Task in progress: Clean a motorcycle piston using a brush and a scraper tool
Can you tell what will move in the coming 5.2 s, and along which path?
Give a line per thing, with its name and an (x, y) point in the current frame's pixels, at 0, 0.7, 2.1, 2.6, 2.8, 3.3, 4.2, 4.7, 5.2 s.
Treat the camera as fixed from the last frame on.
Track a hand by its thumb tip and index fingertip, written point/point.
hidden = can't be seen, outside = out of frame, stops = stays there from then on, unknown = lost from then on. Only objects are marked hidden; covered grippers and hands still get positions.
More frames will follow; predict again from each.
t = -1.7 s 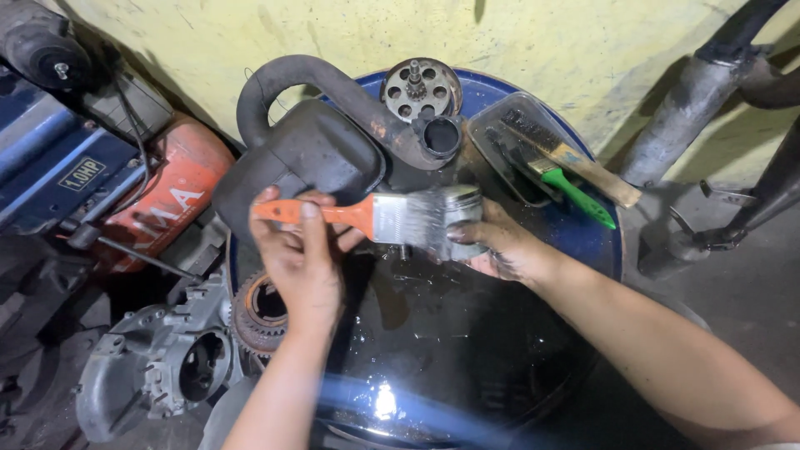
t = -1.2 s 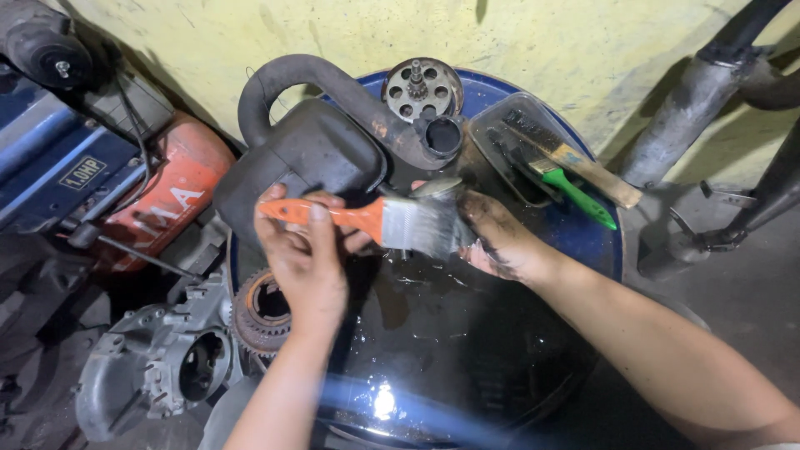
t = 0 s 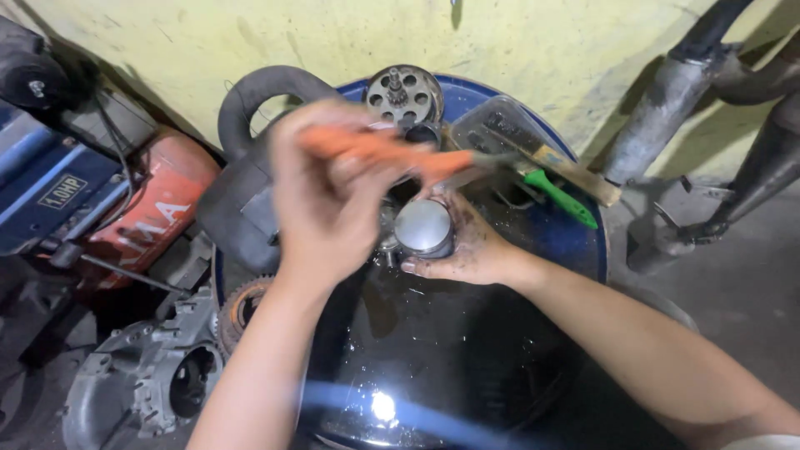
orange-handled paintbrush: (419, 157) (517, 143) (359, 227) (324, 219) (309, 216) (321, 218) (341, 225) (357, 240) (330, 228)
silver motorcycle piston: (424, 229) (434, 237) (443, 232) (435, 220) (434, 220) (432, 221) (441, 219) (424, 223) (432, 228)
left hand: (393, 152)/(358, 114) (481, 146)/(523, 137) (347, 224)/(269, 197) (307, 217)/(233, 193) (290, 213)/(243, 192) (281, 213)/(258, 209) (311, 218)/(286, 204) (340, 227)/(315, 205) (307, 215)/(283, 196)
right hand: (406, 268)/(415, 209) (409, 269)/(419, 192) (401, 262)/(410, 203) (411, 256)/(433, 191) (411, 258)/(425, 199) (433, 206)/(423, 204) (439, 187)/(413, 188) stops

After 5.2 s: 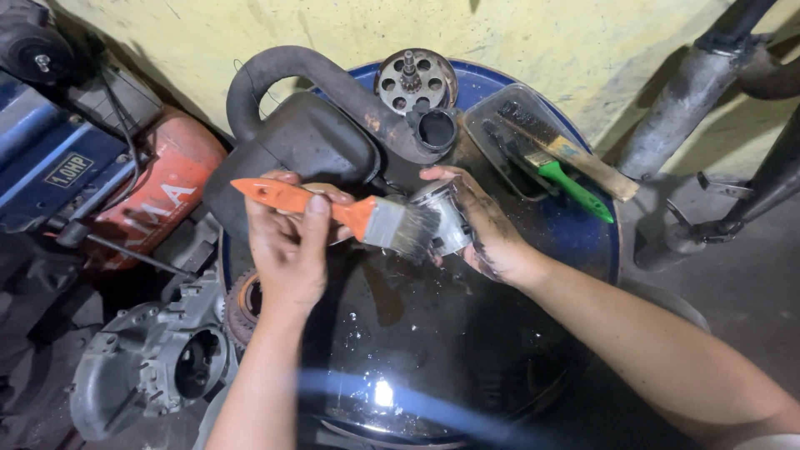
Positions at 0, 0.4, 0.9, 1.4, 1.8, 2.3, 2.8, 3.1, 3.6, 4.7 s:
orange-handled paintbrush: (341, 214) (359, 214) (344, 205) (355, 212) (347, 215) (370, 227) (348, 215) (356, 215) (357, 207) (324, 199)
silver motorcycle piston: (444, 217) (458, 209) (457, 199) (453, 209) (449, 221) (441, 217) (452, 212) (457, 203) (451, 192) (447, 197)
left hand: (318, 199)/(294, 179) (338, 199)/(313, 184) (312, 195)/(290, 186) (329, 197)/(307, 180) (328, 197)/(305, 179) (354, 211)/(335, 186) (335, 201)/(313, 177) (327, 198)/(307, 181) (330, 199)/(308, 186) (297, 193)/(273, 184)
right hand: (457, 179)/(429, 172) (466, 176)/(445, 184) (472, 143)/(434, 177) (470, 164)/(419, 179) (459, 177)/(429, 173) (453, 179)/(427, 177) (470, 164)/(437, 166) (477, 160)/(438, 158) (474, 180)/(464, 156) (473, 185)/(470, 162)

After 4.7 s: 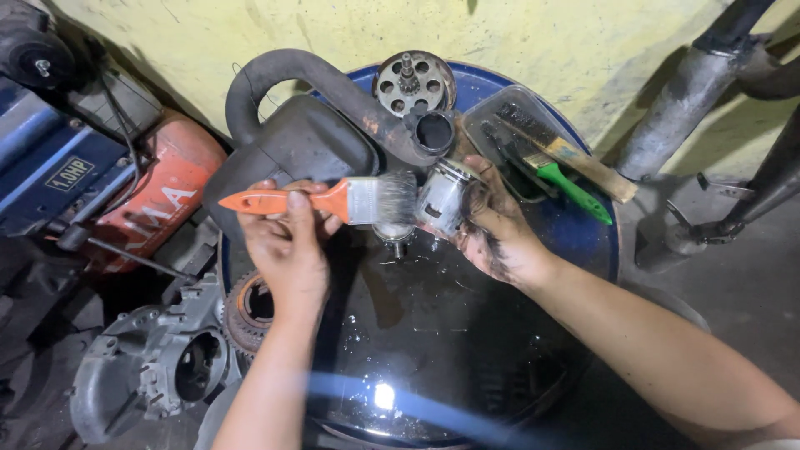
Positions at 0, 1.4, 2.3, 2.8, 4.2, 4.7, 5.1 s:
orange-handled paintbrush: (321, 201) (343, 210) (326, 210) (324, 209) (308, 209) (324, 212) (335, 212)
silver motorcycle piston: (445, 199) (446, 212) (440, 215) (437, 227) (442, 221) (441, 219) (438, 238)
left hand: (294, 196)/(271, 187) (308, 203)/(287, 190) (297, 199)/(271, 188) (291, 197)/(267, 187) (294, 194)/(268, 178) (303, 193)/(278, 179) (307, 190)/(287, 182)
right hand: (471, 187)/(467, 164) (454, 194)/(418, 184) (430, 231)/(421, 172) (419, 257)/(414, 189) (424, 253)/(415, 182) (418, 249)/(414, 186) (421, 271)/(415, 206)

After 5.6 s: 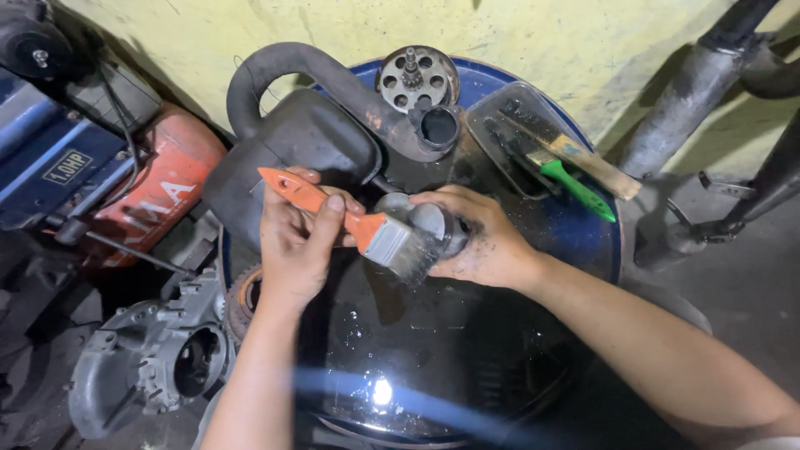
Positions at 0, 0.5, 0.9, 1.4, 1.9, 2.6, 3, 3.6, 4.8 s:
orange-handled paintbrush: (350, 222) (334, 203) (354, 215) (367, 219) (365, 219) (335, 204) (347, 202) stops
silver motorcycle piston: (439, 230) (442, 242) (447, 240) (450, 241) (451, 228) (444, 215) (459, 211) (457, 200) (474, 191)
left hand: (336, 198)/(314, 178) (302, 185)/(281, 180) (334, 197)/(308, 179) (344, 201)/(320, 186) (343, 214)/(322, 198) (323, 196)/(284, 182) (333, 196)/(301, 180) stops
right hand: (418, 271)/(415, 203) (426, 275)/(427, 212) (419, 269)/(433, 209) (418, 276)/(432, 212) (419, 264)/(433, 201) (420, 257)/(422, 171) (446, 226)/(439, 185) (453, 177)/(440, 181) (474, 173)/(454, 169)

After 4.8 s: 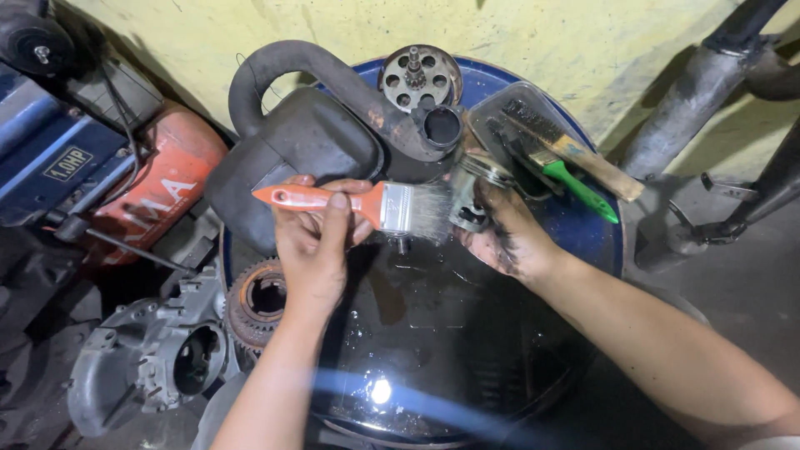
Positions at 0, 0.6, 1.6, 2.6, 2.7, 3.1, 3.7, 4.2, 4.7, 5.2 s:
orange-handled paintbrush: (354, 204) (356, 207) (360, 212) (348, 205) (352, 206) (350, 209) (357, 213) (344, 205) (367, 218) (347, 210)
silver motorcycle piston: (476, 193) (478, 192) (449, 195) (458, 201) (455, 202) (462, 203) (454, 209) (449, 218) stops
left hand: (340, 195)/(309, 181) (341, 199)/(310, 183) (339, 200)/(309, 188) (336, 197)/(297, 185) (342, 195)/(303, 182) (339, 193)/(306, 184) (346, 197)/(310, 183) (332, 194)/(299, 179) (360, 206)/(330, 180) (343, 201)/(310, 181)
right hand: (477, 175)/(457, 171) (477, 185)/(459, 148) (462, 185)/(435, 178) (462, 163)/(441, 172) (469, 179)/(440, 160) (463, 176)/(429, 181) (453, 174)/(422, 189) (448, 182)/(425, 168) (448, 183)/(422, 182) (446, 186)/(420, 186)

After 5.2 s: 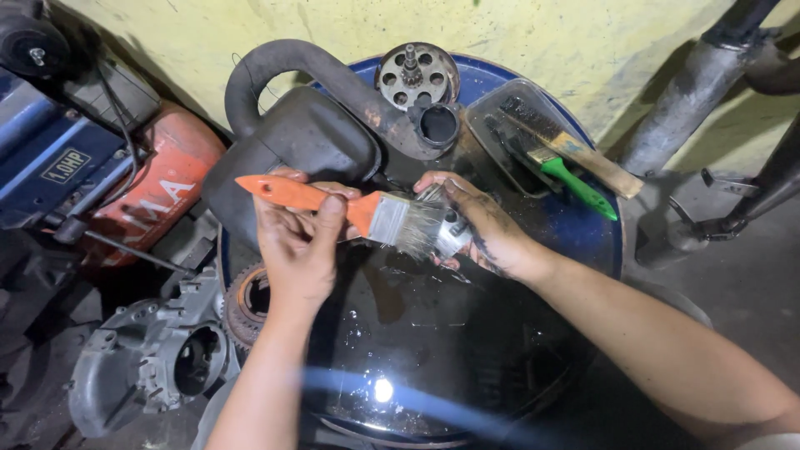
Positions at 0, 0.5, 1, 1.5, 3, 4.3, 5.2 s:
orange-handled paintbrush: (342, 209) (359, 216) (304, 201) (318, 204) (329, 210) (318, 202) (326, 205)
left hand: (338, 200)/(305, 180) (358, 209)/(325, 185) (276, 186)/(248, 171) (304, 190)/(268, 176) (316, 194)/(279, 177) (307, 185)/(269, 176) (318, 189)/(277, 185)
right hand: (442, 184)/(416, 183) (449, 182)/(425, 178) (436, 258)/(422, 184) (440, 250)/(422, 172) (416, 265)/(423, 202) (425, 233)/(450, 184) (420, 241)/(452, 186)

